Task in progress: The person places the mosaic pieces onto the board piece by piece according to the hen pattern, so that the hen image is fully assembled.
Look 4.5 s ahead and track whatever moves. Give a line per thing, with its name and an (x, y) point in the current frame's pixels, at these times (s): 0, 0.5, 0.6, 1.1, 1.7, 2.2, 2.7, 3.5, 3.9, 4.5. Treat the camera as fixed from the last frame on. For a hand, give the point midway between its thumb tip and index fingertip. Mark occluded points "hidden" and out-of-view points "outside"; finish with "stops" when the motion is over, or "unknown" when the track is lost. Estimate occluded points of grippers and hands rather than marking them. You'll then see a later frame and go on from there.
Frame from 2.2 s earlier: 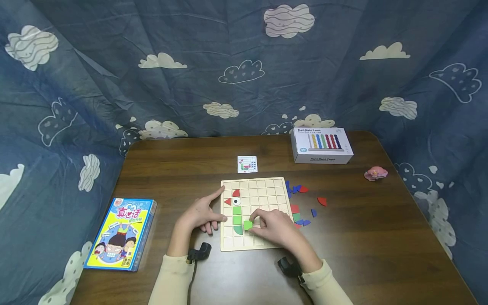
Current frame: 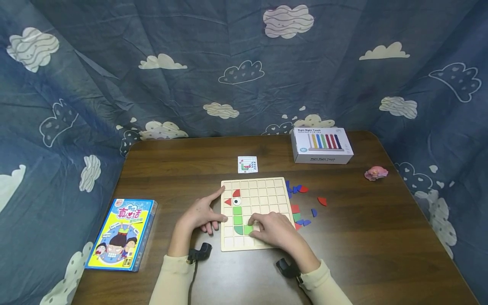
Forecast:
green quarter-circle tile: (297, 217) (297, 217) (297, 217) (296, 217) (296, 217) (297, 216) (296, 216) (289, 214) (258, 227) (257, 228)
right hand: (256, 228) (254, 229) (254, 228) (289, 206) (303, 216) (302, 213) (303, 214) (293, 214) (263, 227) (261, 228)

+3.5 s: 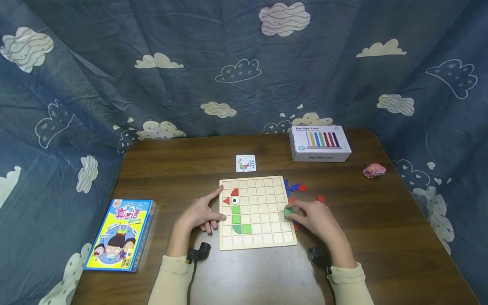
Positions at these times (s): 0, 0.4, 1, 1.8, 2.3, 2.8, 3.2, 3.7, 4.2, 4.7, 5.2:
green quarter-circle tile: (287, 213) (256, 226) stops
red quarter-circle tile: (321, 199) (321, 199) (321, 199) (321, 199) (321, 199) (321, 199) (321, 198) (321, 198) (319, 197) (314, 195) (250, 216)
right hand: (292, 213) (262, 226) (260, 227) (261, 225) (308, 195) (329, 192) (329, 198) (328, 200) (329, 197) (321, 195) (258, 215)

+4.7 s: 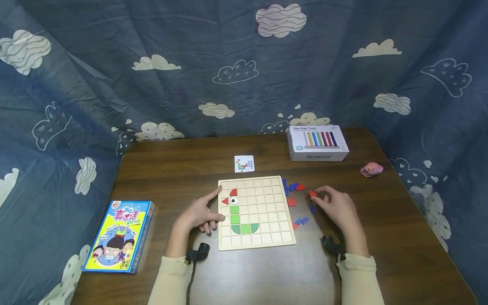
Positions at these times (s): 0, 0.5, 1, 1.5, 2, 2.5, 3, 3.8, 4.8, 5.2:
red quarter-circle tile: (312, 194) (248, 216) stops
red square tile: (291, 202) (291, 202) (291, 202) (291, 202) (291, 202) (292, 201) (255, 218) stops
right hand: (319, 194) (257, 215) (252, 217) (257, 212) (298, 200) (297, 201) (262, 217) (261, 214) (306, 185) (303, 187)

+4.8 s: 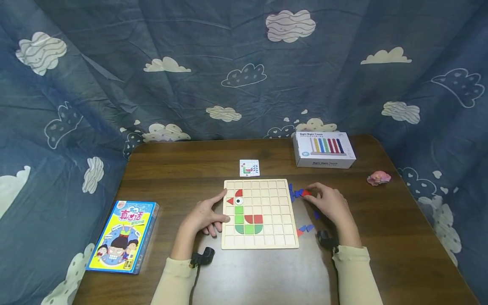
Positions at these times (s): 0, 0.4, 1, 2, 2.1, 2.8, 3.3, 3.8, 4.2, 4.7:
red quarter-circle tile: (306, 193) (305, 194) (307, 194) (267, 217) stops
right hand: (311, 191) (309, 193) (310, 193) (270, 218) (270, 218) (270, 216) (271, 217) (271, 218) (271, 218) (294, 208)

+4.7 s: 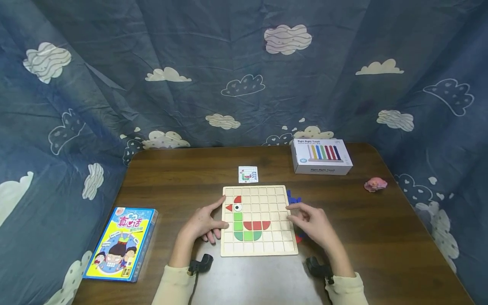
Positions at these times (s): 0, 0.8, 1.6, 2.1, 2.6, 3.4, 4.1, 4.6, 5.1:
red triangle tile: (298, 240) (299, 239) (298, 235) (297, 232) (297, 232) (301, 228) (249, 243) (247, 247) (248, 247)
right hand: (293, 214) (302, 236) (303, 233) (306, 231) (302, 230) (306, 225) (255, 240) (252, 245) (253, 245)

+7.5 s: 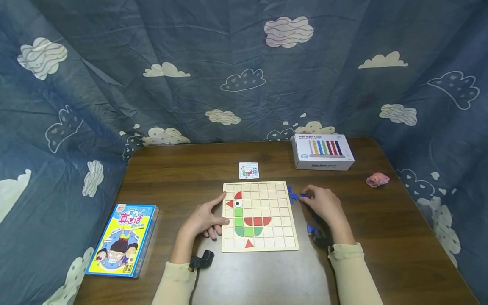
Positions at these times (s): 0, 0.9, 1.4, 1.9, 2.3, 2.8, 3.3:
small blue semicircle tile: (301, 197) (308, 202) (288, 199) (265, 211) stops
right hand: (308, 196) (313, 201) (295, 200) (269, 213) stops

